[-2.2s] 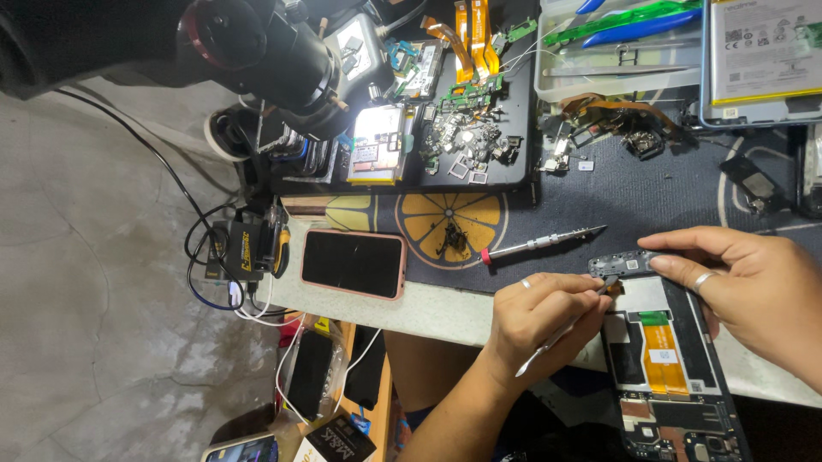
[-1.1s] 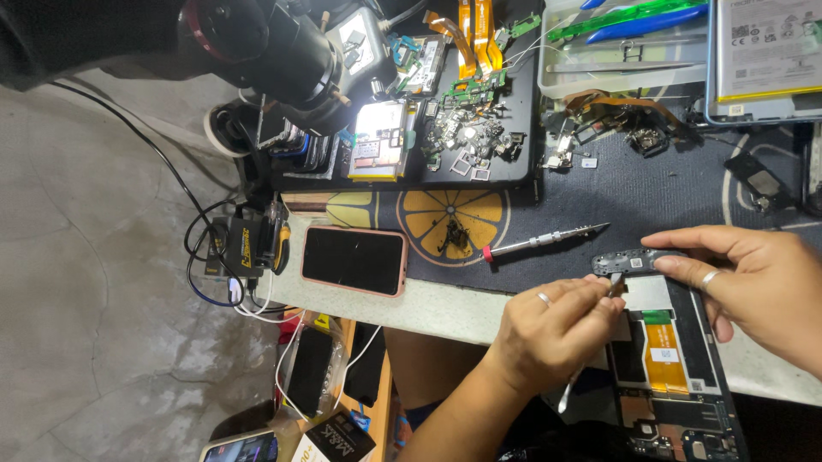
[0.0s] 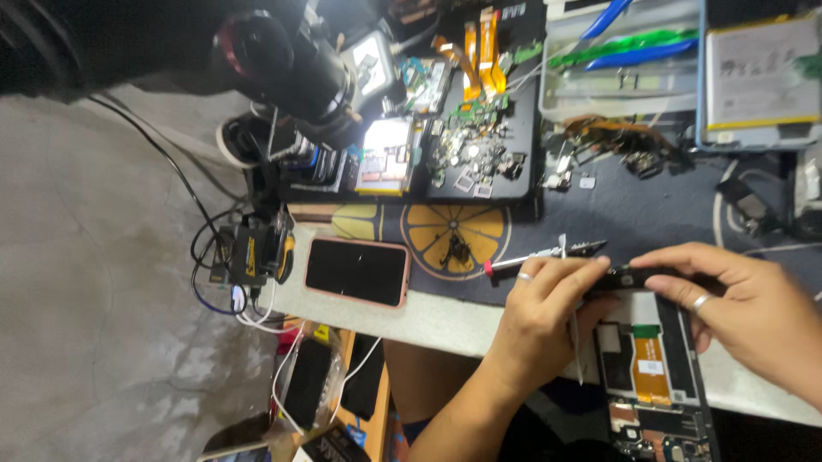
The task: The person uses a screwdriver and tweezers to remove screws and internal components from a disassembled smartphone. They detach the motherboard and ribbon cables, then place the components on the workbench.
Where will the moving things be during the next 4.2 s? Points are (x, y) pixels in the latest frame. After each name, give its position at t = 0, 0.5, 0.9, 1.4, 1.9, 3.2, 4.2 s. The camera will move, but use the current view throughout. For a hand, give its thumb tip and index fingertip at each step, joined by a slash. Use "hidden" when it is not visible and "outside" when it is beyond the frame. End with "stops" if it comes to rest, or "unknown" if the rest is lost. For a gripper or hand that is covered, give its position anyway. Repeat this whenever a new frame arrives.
disassembled smartphone chassis: (651, 375) (646, 350) (699, 349) (682, 344) (669, 342) (670, 350) (671, 356)
thin metal pry tool: (572, 311) (525, 319) (469, 311) (526, 334) (502, 325) (537, 302) (534, 298)
black speaker module: (616, 277) (578, 256) (511, 245) (556, 290) (560, 284) (576, 278) (576, 278)
orange ribbon cable with white label: (649, 363) (649, 354) (702, 345) (686, 348) (673, 329) (674, 343) (672, 342)
left hand: (607, 302)/(605, 262) (563, 275)/(560, 264) (509, 276)/(500, 264) (534, 314)/(546, 293) (550, 310)/(541, 285) (564, 291)/(551, 283) (566, 294)/(546, 291)
right hand: (654, 284)/(638, 265) (651, 290)/(637, 252) (655, 285)/(654, 235) (644, 283)/(650, 255) (623, 338)/(653, 250) (629, 363)/(646, 264) (626, 365)/(649, 268)

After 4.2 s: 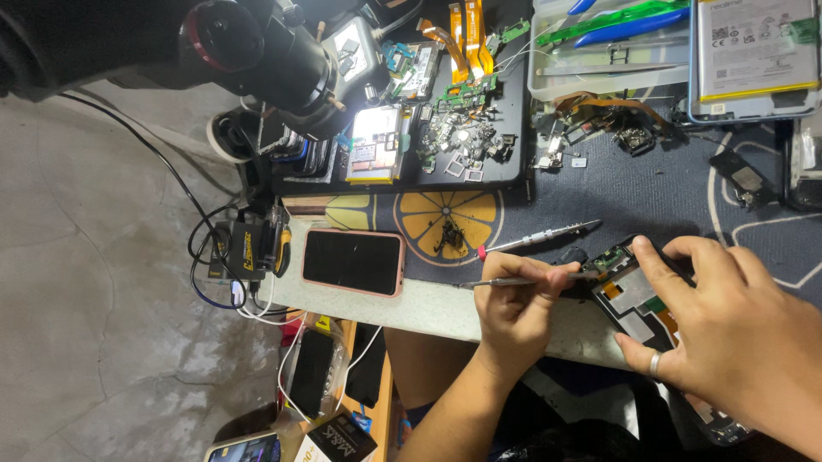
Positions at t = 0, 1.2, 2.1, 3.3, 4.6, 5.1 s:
disassembled smartphone chassis: (665, 334) (656, 331) (661, 331) (654, 319) (692, 245) (697, 235)
thin metal pry tool: (527, 281) (510, 283) (557, 303) (557, 299) (567, 220) (577, 224)
orange ribbon cable with white label: (667, 320) hidden hidden (670, 323) (641, 185) (659, 186)
left hand: (559, 276)/(539, 273) (537, 273)/(520, 266) (584, 281)/(586, 266) (581, 279)/(587, 271) (615, 170)/(607, 127) (629, 177)/(620, 167)
right hand: (621, 344)/(643, 246) (622, 340)/(618, 261) (648, 319)/(609, 279) (642, 381)/(661, 263) (751, 238)/(707, 215) (750, 229)/(678, 203)

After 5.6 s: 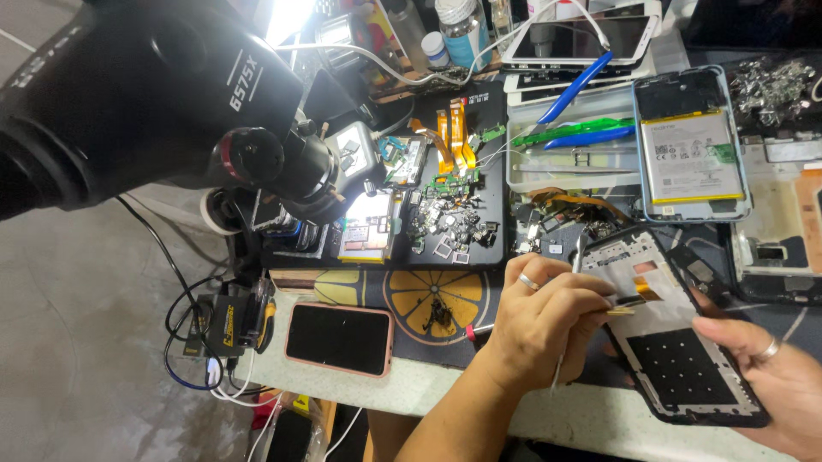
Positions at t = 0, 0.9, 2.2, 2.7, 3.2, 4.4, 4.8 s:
disassembled smartphone chassis: (670, 327) (663, 335) (719, 267) (719, 297) (683, 335) (680, 349) (682, 352)
thin metal pry tool: (568, 308) (524, 306) (551, 303) (569, 330) (524, 302) (582, 299) (591, 309)
orange ribbon cable with white label: (627, 299) (667, 333) (701, 261) (701, 290) (671, 328) (666, 340) (668, 341)
left hand: (607, 309)/(599, 302) (574, 286)/(578, 267) (604, 299)/(607, 299) (633, 358)/(609, 347) (573, 292)/(583, 264) (607, 303)/(576, 291) (618, 308)/(587, 301)
right hand: (704, 324)/(644, 321) (664, 384)/(663, 302) (734, 287)/(738, 249) (720, 301)/(720, 247) (690, 308)/(672, 286) (673, 314)/(660, 298) (671, 312)/(660, 296)

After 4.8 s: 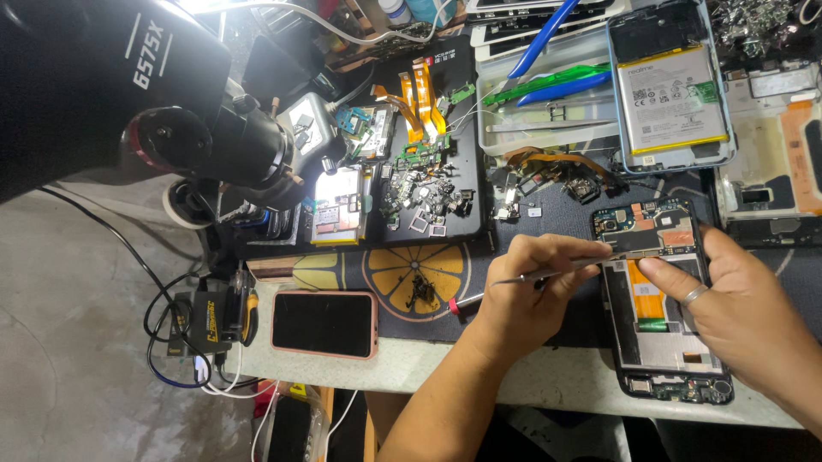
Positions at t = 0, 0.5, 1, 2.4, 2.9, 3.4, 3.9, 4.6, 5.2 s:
thin metal pry tool: (563, 268) (542, 251) (562, 272) (554, 270) (563, 272) (568, 306) (555, 251) (556, 269) (621, 315)
left hand: (591, 265)/(557, 261) (575, 259)/(540, 245) (586, 267)/(557, 263) (586, 273)/(550, 267) (598, 270)/(571, 262) (605, 284)/(592, 288) (581, 260)/(550, 243) (592, 276)/(561, 267) (625, 284)/(634, 251)
right hand: (649, 263)/(637, 247) (643, 267)/(634, 249) (644, 268)/(631, 246) (648, 268)/(636, 248) (638, 269)/(630, 245) (640, 270)/(628, 248) (635, 277)/(624, 253) (655, 259)/(635, 248) (662, 267)/(641, 238)

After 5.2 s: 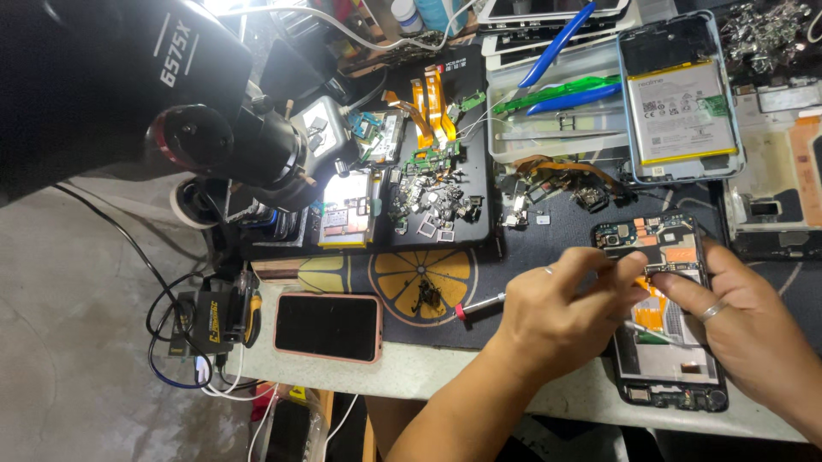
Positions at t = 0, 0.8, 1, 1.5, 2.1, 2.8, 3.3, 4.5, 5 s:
disassembled smartphone chassis: (660, 314) (665, 329) (664, 330) (658, 326) (669, 321) (663, 313) (652, 314) (646, 330) (646, 334)
thin metal pry tool: (629, 326) (649, 351) (649, 351) (650, 342) (636, 392) (602, 355) hidden hidden (509, 258)
orange ribbon cable with white label: (649, 308) (660, 313) (657, 315) (650, 313) (661, 332) (639, 328) (613, 318) (557, 278) (555, 270)
left hand: (634, 296)/(643, 263) (647, 304)/(646, 288) (652, 310)/(657, 276) (656, 312)/(653, 280) (666, 340)/(652, 329) (623, 315)/(631, 307) (592, 310)/(607, 296) (553, 270)/(567, 254) (552, 255)/(553, 240)
right hand: (669, 280)/(648, 250) (686, 260)/(662, 247) (686, 263)/(661, 248) (680, 264)/(656, 251) (689, 256)/(670, 247) (690, 248)/(671, 241) (678, 253)/(656, 244) (652, 265)/(634, 262) (645, 267)/(630, 263)

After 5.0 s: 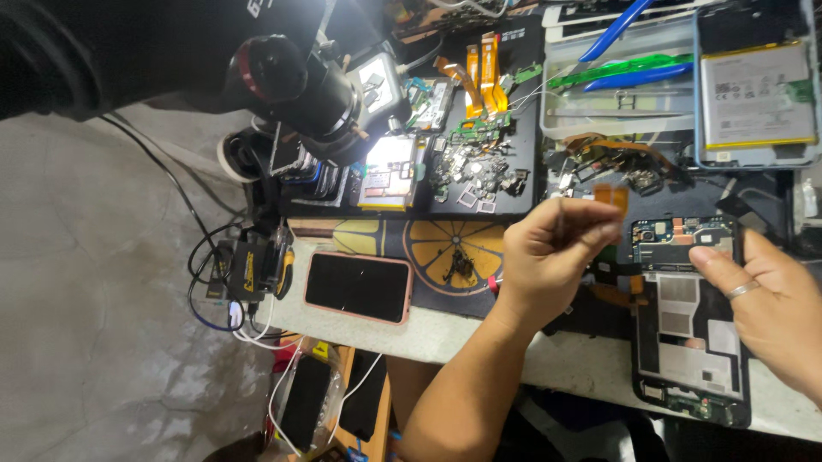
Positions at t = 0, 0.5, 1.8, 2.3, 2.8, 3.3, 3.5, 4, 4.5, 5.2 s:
disassembled smartphone chassis: (690, 321) (693, 322) (703, 303) (697, 301) (708, 307) (713, 304) (720, 291) (798, 226) (756, 237) (716, 340)
thin metal pry tool: (560, 228) (491, 245) (620, 208) (616, 210) (623, 213) (623, 209) (622, 224) (640, 235) (617, 231) (624, 287)
orange ribbon cable with white label: (608, 244) (495, 238) (446, 268) stops
left hand: (607, 228)/(610, 213) (485, 216)/(465, 189) (679, 219)/(669, 214) (668, 230)/(654, 231) (666, 234)/(661, 234) (650, 232)/(666, 212) (664, 243)/(682, 222) (682, 272)/(688, 245) (645, 266)/(667, 238) (629, 324)/(629, 301)
right hand: (699, 253)/(681, 249) (699, 255)/(673, 247) (769, 232)/(715, 236) (737, 244)/(700, 239) (741, 246)/(709, 239) (748, 234)/(717, 231) (769, 228)/(740, 223) outside outside (672, 393)/(661, 320)

